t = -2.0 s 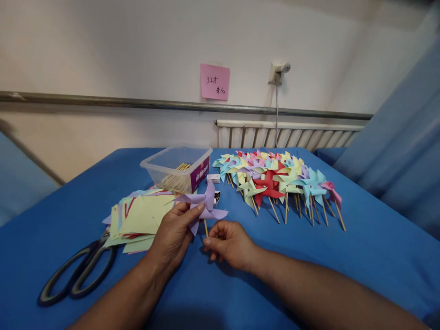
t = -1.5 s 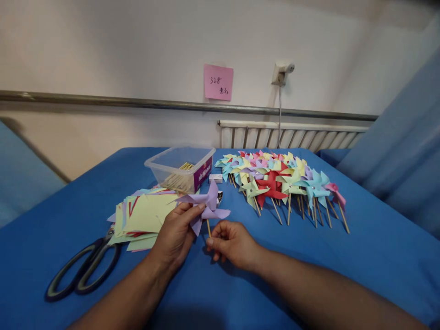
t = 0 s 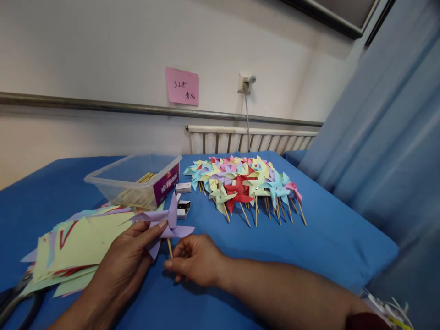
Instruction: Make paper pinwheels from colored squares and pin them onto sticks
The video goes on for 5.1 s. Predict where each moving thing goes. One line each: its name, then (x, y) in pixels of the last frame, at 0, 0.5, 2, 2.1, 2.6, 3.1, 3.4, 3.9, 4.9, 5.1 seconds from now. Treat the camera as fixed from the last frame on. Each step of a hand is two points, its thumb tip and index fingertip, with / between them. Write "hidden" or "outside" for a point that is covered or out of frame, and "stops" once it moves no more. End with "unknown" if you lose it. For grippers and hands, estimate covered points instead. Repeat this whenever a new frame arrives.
purple paper pinwheel on a stick: (168, 227) (170, 226) (259, 189) (259, 188) (256, 191) (257, 194) (256, 199) (256, 206) (257, 200) (255, 201)
left hand: (171, 225)/(165, 225) (174, 226)/(168, 221) (182, 234)/(187, 223) (183, 234)/(188, 224) (190, 240)/(194, 233) (192, 242)/(197, 237) (195, 245)/(198, 241) (202, 265)/(202, 253) stops
right hand: (160, 269)/(171, 265) (160, 265)/(171, 264) (256, 208)/(257, 215) (257, 207)/(257, 214) (257, 211)/(258, 218) (255, 216)/(258, 221) (254, 218)/(260, 223) (260, 229)/(268, 239) (256, 218)/(261, 226) (258, 219)/(265, 230)

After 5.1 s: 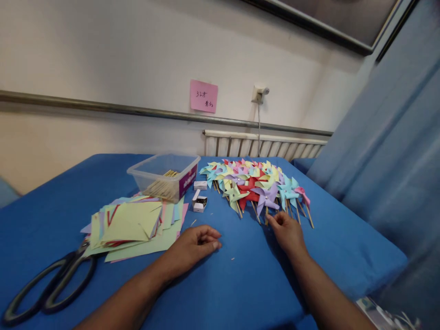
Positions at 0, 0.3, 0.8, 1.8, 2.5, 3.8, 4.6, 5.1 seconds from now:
pale yellow slit paper square: (132, 222) (132, 222) (132, 222) hidden (143, 223) (141, 221) (126, 206) (200, 203)
left hand: (224, 243)/(222, 239) (221, 253)/(222, 249) (169, 221)/(161, 216) unknown
right hand: (269, 215)/(275, 226) (226, 224)/(231, 236) (202, 223)/(203, 234) (197, 238)/(199, 246) (197, 241)/(199, 247) (197, 244)/(197, 248) (197, 245)/(196, 249) (214, 206)/(208, 208)

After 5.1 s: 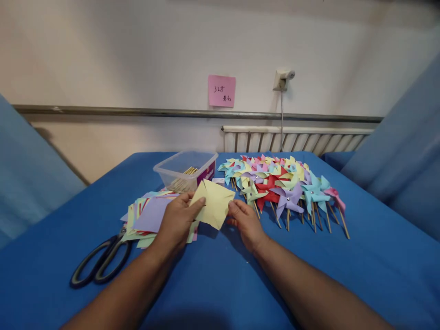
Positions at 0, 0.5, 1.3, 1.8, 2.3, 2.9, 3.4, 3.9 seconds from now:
pale yellow slit paper square: (212, 203) (219, 210) (218, 209) (228, 199) (226, 200) (219, 203) (213, 201) (215, 203)
left hand: (208, 199)/(204, 195) (214, 207)/(208, 213) (209, 204)/(208, 210) (220, 219)/(208, 189) (222, 224)/(213, 191) (216, 217)/(215, 196) (202, 205)/(211, 194) (208, 211)/(217, 197)
right hand: (228, 205)/(222, 205) (228, 204)/(226, 211) (228, 207)/(225, 209) (234, 203)/(236, 201) (232, 203)/(234, 206) (229, 206)/(227, 211) (230, 220)/(227, 202) (223, 216)/(221, 216)

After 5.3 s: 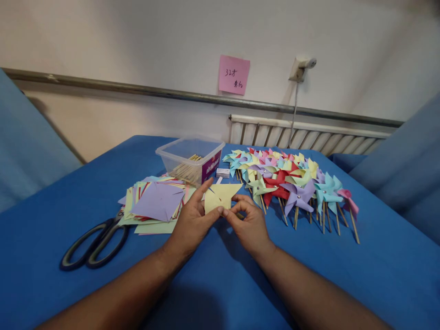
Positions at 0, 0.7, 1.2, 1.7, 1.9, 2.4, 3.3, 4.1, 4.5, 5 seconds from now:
pale yellow slit paper square: (221, 197) (222, 200) (225, 215) (224, 221) (226, 213) (224, 215) (224, 216) (223, 216) (220, 213) (213, 206)
left hand: (226, 206)/(213, 180) (225, 206)/(216, 184) (222, 211)/(219, 187) (222, 219)/(224, 193) (225, 213)/(219, 192) (224, 211)/(220, 217) (224, 213)/(219, 219) (224, 213)/(220, 218) (220, 209)/(219, 211) (213, 202)/(216, 201)
right hand: (224, 211)/(228, 218) (224, 213)/(228, 220) (235, 201)/(238, 196) (224, 218)/(228, 206) (228, 209)/(234, 201) (229, 208)/(233, 202) (233, 205)/(230, 204) (228, 211)/(232, 204) (229, 211)/(235, 197) (222, 229)/(214, 219)

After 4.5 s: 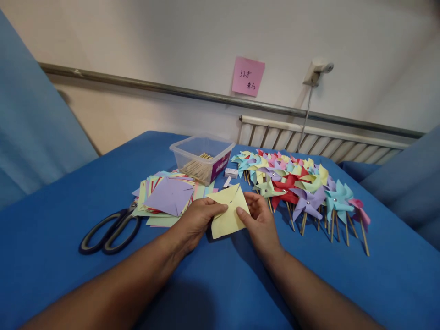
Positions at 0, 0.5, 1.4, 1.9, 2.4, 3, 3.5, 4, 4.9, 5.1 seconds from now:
pale yellow slit paper square: (229, 211) (223, 204) (226, 207) (227, 207) (228, 207) (233, 229) (233, 226) (236, 210) (235, 212) (234, 213)
left hand: (230, 207)/(228, 209) (224, 200)/(227, 199) (233, 208)/(232, 211) (234, 208)/(231, 212) (233, 208)/(229, 212) (234, 229)/(226, 234) (235, 223)/(227, 228) (237, 213)/(242, 207) (235, 212)/(239, 208) (236, 215)/(239, 210)
right hand: (239, 210)/(245, 196) (230, 226)/(224, 216) (237, 214)/(238, 220) (237, 213)/(238, 219) (237, 213)/(238, 217) (234, 229)/(234, 214) (232, 227)/(234, 215) (240, 209)/(244, 198) (242, 206)/(242, 202) (240, 207)/(242, 202)

